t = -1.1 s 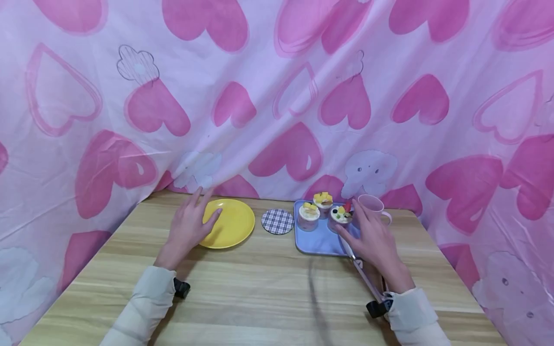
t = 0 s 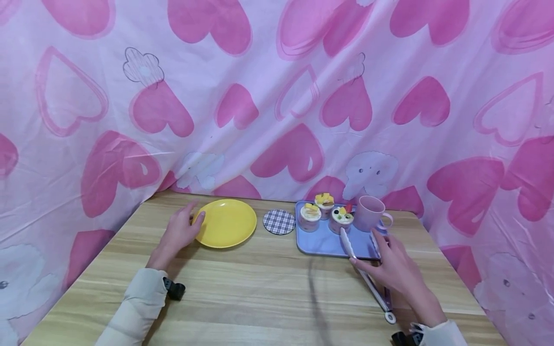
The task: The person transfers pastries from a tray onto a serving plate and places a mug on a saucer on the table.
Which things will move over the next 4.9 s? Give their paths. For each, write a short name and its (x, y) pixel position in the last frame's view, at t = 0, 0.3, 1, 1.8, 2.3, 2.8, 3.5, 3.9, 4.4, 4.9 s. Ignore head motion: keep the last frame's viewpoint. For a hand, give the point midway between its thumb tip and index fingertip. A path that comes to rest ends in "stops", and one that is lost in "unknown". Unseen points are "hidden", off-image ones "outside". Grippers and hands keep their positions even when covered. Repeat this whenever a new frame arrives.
white-tipped metal tongs: (369, 267) (369, 267) (369, 268) (365, 261) (363, 253) (365, 250) (363, 248) stops
left hand: (199, 208) (198, 211) (193, 218) stops
right hand: (365, 247) (369, 252) (370, 259) (368, 259) (369, 258) (372, 254) stops

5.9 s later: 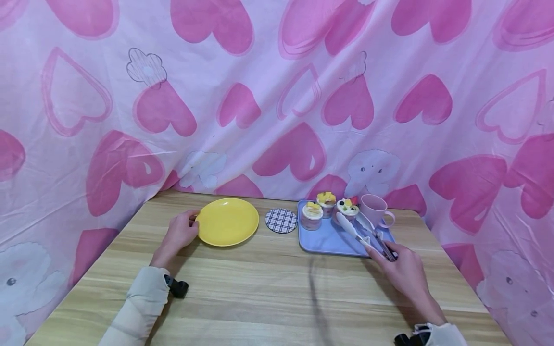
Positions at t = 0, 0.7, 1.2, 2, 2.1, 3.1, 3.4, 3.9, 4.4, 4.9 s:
white-tipped metal tongs: (369, 237) (368, 236) (366, 233) (355, 232) (353, 232) (326, 233) (318, 233) (306, 230) (296, 227) (287, 226)
cupcake with strawberry and mixed fruit: (346, 210) (345, 208) (342, 205) (330, 201) (327, 202) (299, 204) (291, 205) (280, 203) (271, 203) (262, 204)
right hand: (380, 246) (379, 245) (377, 244) (366, 242) (362, 242) (334, 239) (327, 239) (315, 235) (304, 234) (294, 233)

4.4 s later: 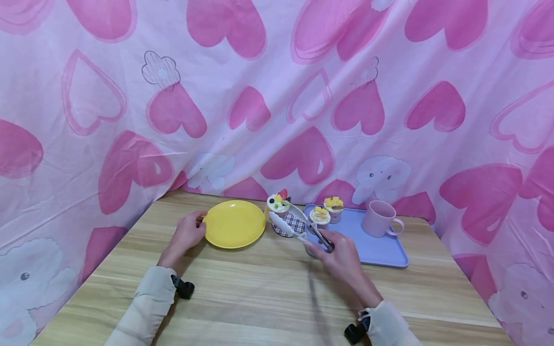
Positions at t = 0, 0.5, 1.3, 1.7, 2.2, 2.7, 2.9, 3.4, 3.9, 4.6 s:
white-tipped metal tongs: (303, 231) (294, 230) (280, 228) (274, 227) (268, 225) (263, 224) (263, 224) (270, 227) (278, 227) (294, 224)
cupcake with strawberry and mixed fruit: (278, 206) (269, 207) (258, 210) (252, 210) (247, 209) (242, 208) stops
right hand: (311, 238) (301, 237) (291, 237) (283, 237) (275, 233) (269, 231) (269, 231) (275, 234) (284, 233) (298, 232)

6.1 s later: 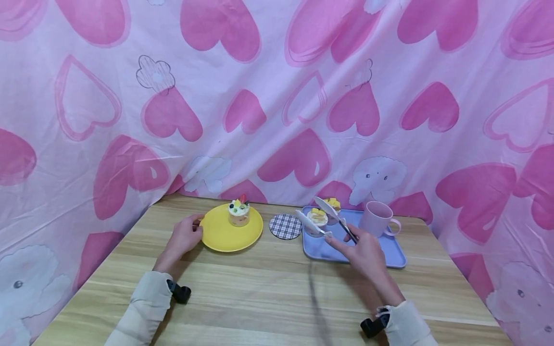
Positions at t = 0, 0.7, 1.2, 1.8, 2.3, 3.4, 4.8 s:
white-tipped metal tongs: (332, 228) (335, 230) (336, 233) (335, 238) (335, 237) (329, 237) (306, 242)
white cream cupcake with yellow garnish: (318, 219) (318, 219) (318, 219) (317, 220) (317, 220) (310, 219) (285, 225)
right hand: (334, 238) (342, 234) (341, 237) (341, 243) (341, 241) (335, 240) (310, 246)

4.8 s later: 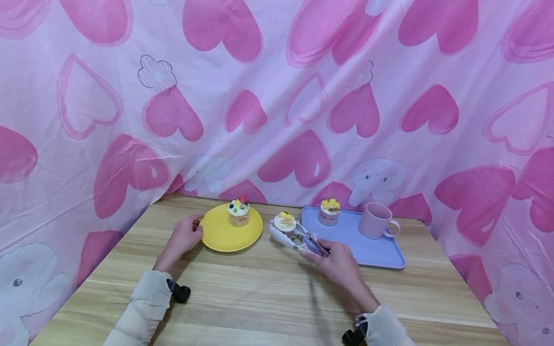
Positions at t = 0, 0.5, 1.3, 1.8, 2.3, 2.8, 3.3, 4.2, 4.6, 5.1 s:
white-tipped metal tongs: (306, 242) (291, 244) (281, 239) (272, 239) (263, 242) (271, 245) (266, 249) (280, 245) (292, 242) (312, 239)
white cream cupcake with yellow garnish: (285, 225) (271, 225) (261, 222) (253, 222) (244, 226) (241, 228) (230, 231) stops
right hand: (309, 246) (295, 247) (284, 244) (273, 246) (266, 247) (273, 255) (267, 256) (280, 254) (292, 254) (313, 246)

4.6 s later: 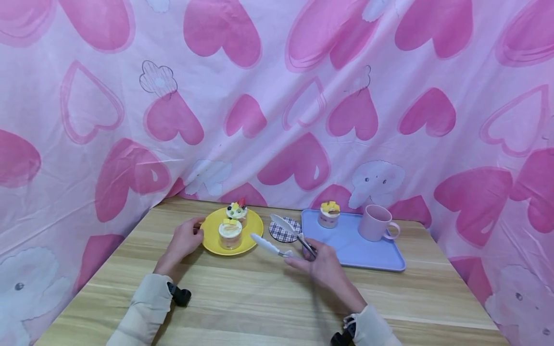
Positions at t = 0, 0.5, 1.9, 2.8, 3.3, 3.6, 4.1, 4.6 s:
white-tipped metal tongs: (292, 244) (312, 241) (345, 226) (345, 234) (345, 234) (345, 234) (343, 234) (339, 234)
right hand: (292, 256) (313, 248) (346, 239) (349, 249) (349, 246) (349, 244) (346, 246) (342, 243)

